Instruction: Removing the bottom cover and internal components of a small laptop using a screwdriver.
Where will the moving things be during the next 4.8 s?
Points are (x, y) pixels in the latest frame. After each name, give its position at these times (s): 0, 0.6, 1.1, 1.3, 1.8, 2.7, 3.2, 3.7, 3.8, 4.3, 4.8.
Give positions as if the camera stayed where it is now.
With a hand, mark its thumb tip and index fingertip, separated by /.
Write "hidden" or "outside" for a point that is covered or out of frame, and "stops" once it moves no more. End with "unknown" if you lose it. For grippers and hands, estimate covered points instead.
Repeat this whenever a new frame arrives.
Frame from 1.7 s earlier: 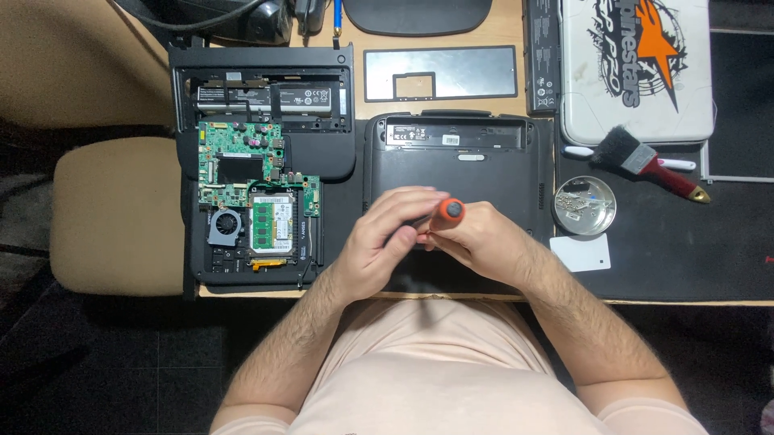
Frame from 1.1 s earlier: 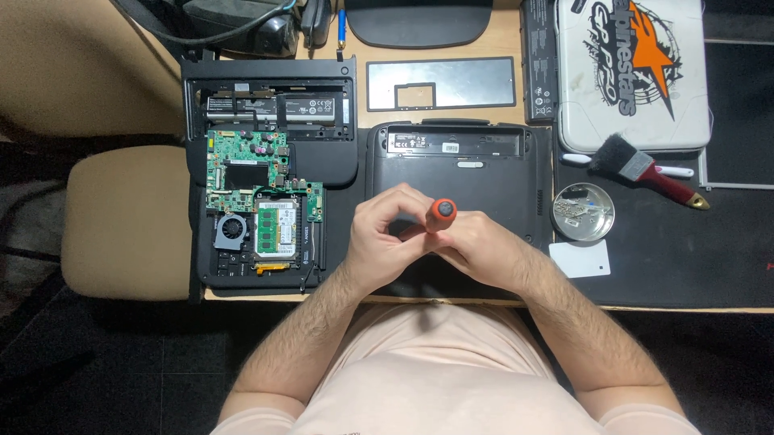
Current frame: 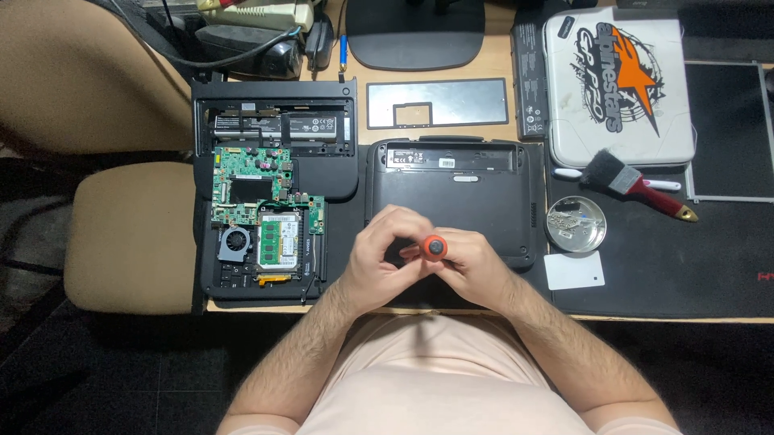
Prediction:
orange-handled screwdriver: (432, 249) (422, 246) (428, 227) (433, 234) (466, 218) (725, 205) (706, 195) (515, 200) (479, 203) (391, 197) (415, 216)
left hand: (443, 261)/(433, 242) (433, 257)/(443, 250) (438, 252)/(426, 229) (430, 243)/(435, 251) (386, 247)/(400, 224) (406, 241)/(402, 242) (384, 236)/(384, 227) (401, 265)/(381, 229) (403, 267)/(379, 226) (399, 269)/(368, 221) (401, 269)/(366, 218)
right hand: (414, 254)/(415, 267) (419, 256)/(415, 263) (420, 249)/(409, 250) (422, 251)/(418, 259) (430, 245)/(414, 245) (649, 204)/(638, 211) (614, 209)/(607, 216) (450, 223)/(432, 226) (421, 227)/(407, 233) (380, 238)/(379, 238) (388, 237)/(380, 251)

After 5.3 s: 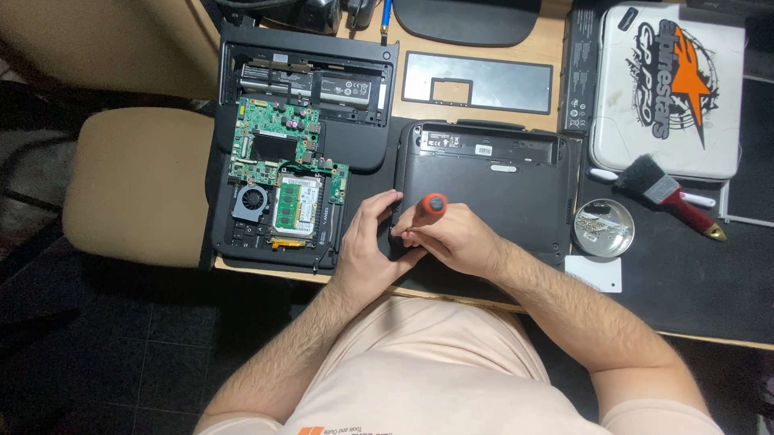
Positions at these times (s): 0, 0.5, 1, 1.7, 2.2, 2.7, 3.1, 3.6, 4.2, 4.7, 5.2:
orange-handled screwdriver: (424, 214) (411, 213) (412, 221) (411, 231) (403, 224) (409, 228) (404, 220) (407, 219) (414, 226) (436, 187) (634, 167)
left hand: (420, 249)/(395, 195) (404, 230)/(429, 219) (425, 233)/(415, 234) (418, 237)/(414, 236) (418, 231)/(401, 236) (417, 231)/(412, 237) (413, 229)/(430, 225) (413, 227)/(422, 233) (416, 227)/(413, 233) (365, 206)/(378, 204) (392, 224)/(398, 213)
right hand: (403, 227)/(401, 235) (404, 232)/(401, 233) (403, 243)/(400, 242) (402, 242)/(405, 241) (399, 237)/(410, 246) (395, 245)/(401, 243) (408, 235)/(407, 238) (405, 239)/(409, 247) (400, 242)/(405, 244) (407, 222)/(392, 223) (536, 202)/(519, 213)

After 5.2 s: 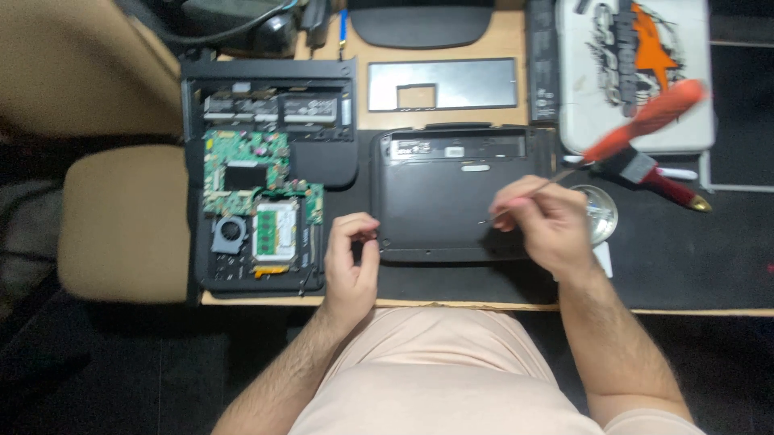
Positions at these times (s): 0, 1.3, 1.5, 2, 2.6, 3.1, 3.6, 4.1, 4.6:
orange-handled screwdriver: (599, 151) (657, 181) (629, 177) (620, 181) (642, 189) stops
small gray laptop with white interior and star sticker: (460, 195) (460, 195) (460, 195) (460, 195) (459, 192) (460, 193) (458, 209) (496, 220) (520, 209)
left hand: (369, 236)/(373, 225) (383, 238)/(379, 224) (382, 237)/(379, 224) (384, 238)/(379, 224) (408, 231)/(381, 193) (408, 237)/(377, 226) (399, 254)/(368, 242) (421, 256)/(390, 191) (476, 241)/(428, 165)
right hand: (506, 197)/(493, 210) (665, 229)/(659, 236) (646, 217)/(649, 219) (639, 217)/(645, 210) (541, 267)/(551, 247) (534, 263)/(559, 246) (522, 273)/(549, 238) (632, 285)/(574, 232) (563, 304)/(503, 211)

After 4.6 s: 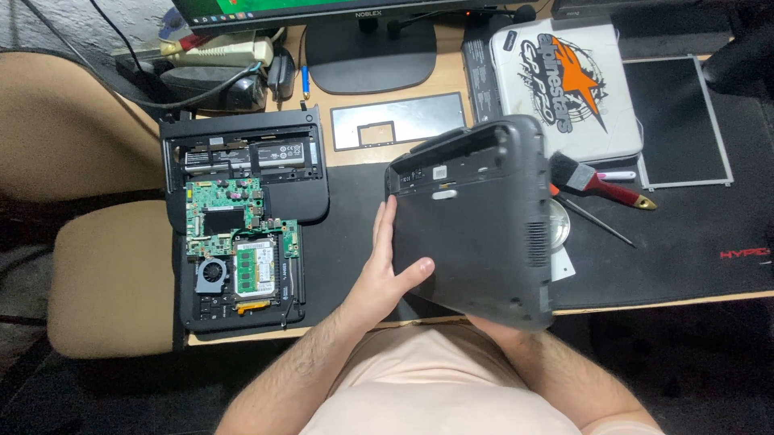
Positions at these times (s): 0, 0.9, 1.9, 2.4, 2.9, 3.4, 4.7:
small gray laptop with white interior and star sticker: (469, 224) (402, 237) (414, 253) (413, 250) (413, 248) (414, 244) (418, 241)
left hand: (434, 256)/(389, 194) (318, 251)/(347, 228) (350, 283)/(340, 237) (366, 323)/(366, 253) (359, 321)/(364, 262) (353, 313)/(334, 263) (333, 245)/(325, 205)
right hand: (513, 304)/(455, 227) (406, 325)/(402, 254) (426, 319)/(428, 275) (453, 307)/(455, 272) (461, 306)/(478, 264) (472, 309)/(507, 245) (472, 289)/(476, 278)

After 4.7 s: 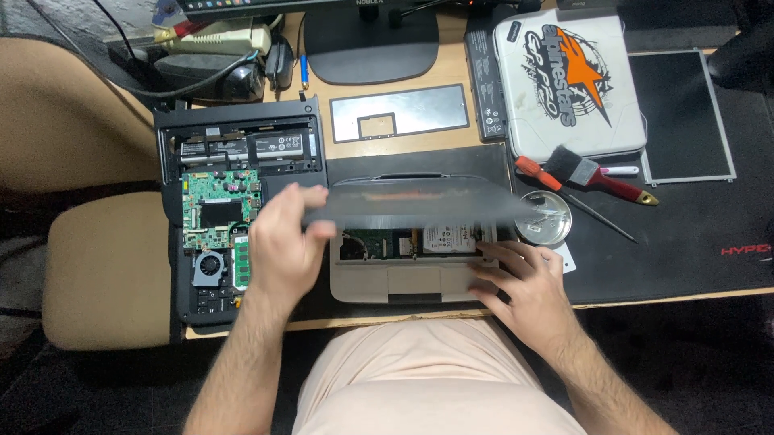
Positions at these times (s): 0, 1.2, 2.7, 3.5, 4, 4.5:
orange-handled screwdriver: (561, 191) (561, 191) (561, 191) (561, 191) (559, 190) (587, 164)
small gray laptop with white interior and star sticker: (417, 237) (410, 203) (426, 277) (431, 306) stops
left hand: (332, 240)/(323, 199) (323, 180)/(313, 134) (382, 230)/(382, 204) (390, 236)/(385, 205) (393, 238)/(386, 208) (397, 241)/(395, 214)
right hand: (471, 285)/(475, 274) (488, 303)/(488, 285) (618, 274)/(510, 296) (485, 390)/(431, 384) (587, 220)/(594, 208) (603, 199)/(609, 200)

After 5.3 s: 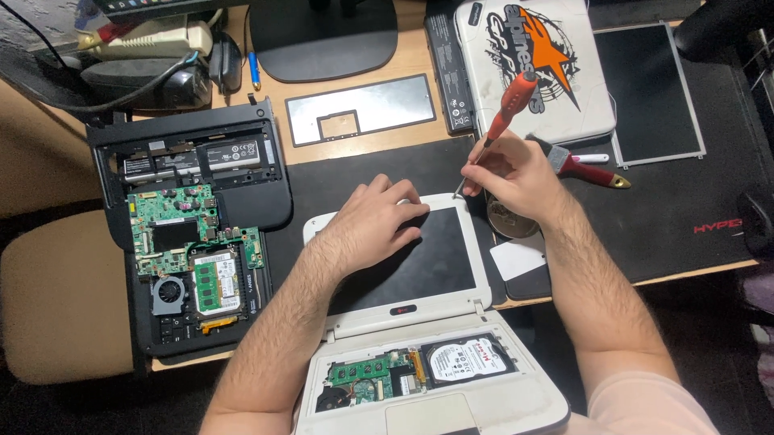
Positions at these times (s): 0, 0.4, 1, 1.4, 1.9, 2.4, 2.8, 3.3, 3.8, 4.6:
orange-handled screwdriver: (496, 130) (499, 136) (501, 138) (500, 138) (497, 148) (501, 142) (487, 140) stops
left hand: (416, 232)/(422, 212) (419, 224)/(422, 211) (421, 221)/(422, 212) (420, 222)/(422, 211) (420, 204)/(418, 200) (490, 150)/(511, 138) (489, 158)/(501, 129) (477, 165)/(494, 154) (484, 172)/(477, 165) (484, 163)/(497, 156)
right hand: (465, 172)/(469, 162) (466, 173)/(471, 163) (466, 175)/(471, 163) (466, 175)/(473, 164) (467, 185)/(466, 176) (465, 183)/(464, 176) (472, 184)/(464, 181) (461, 180)/(457, 177) (459, 185)/(461, 180) (464, 186)/(462, 190)

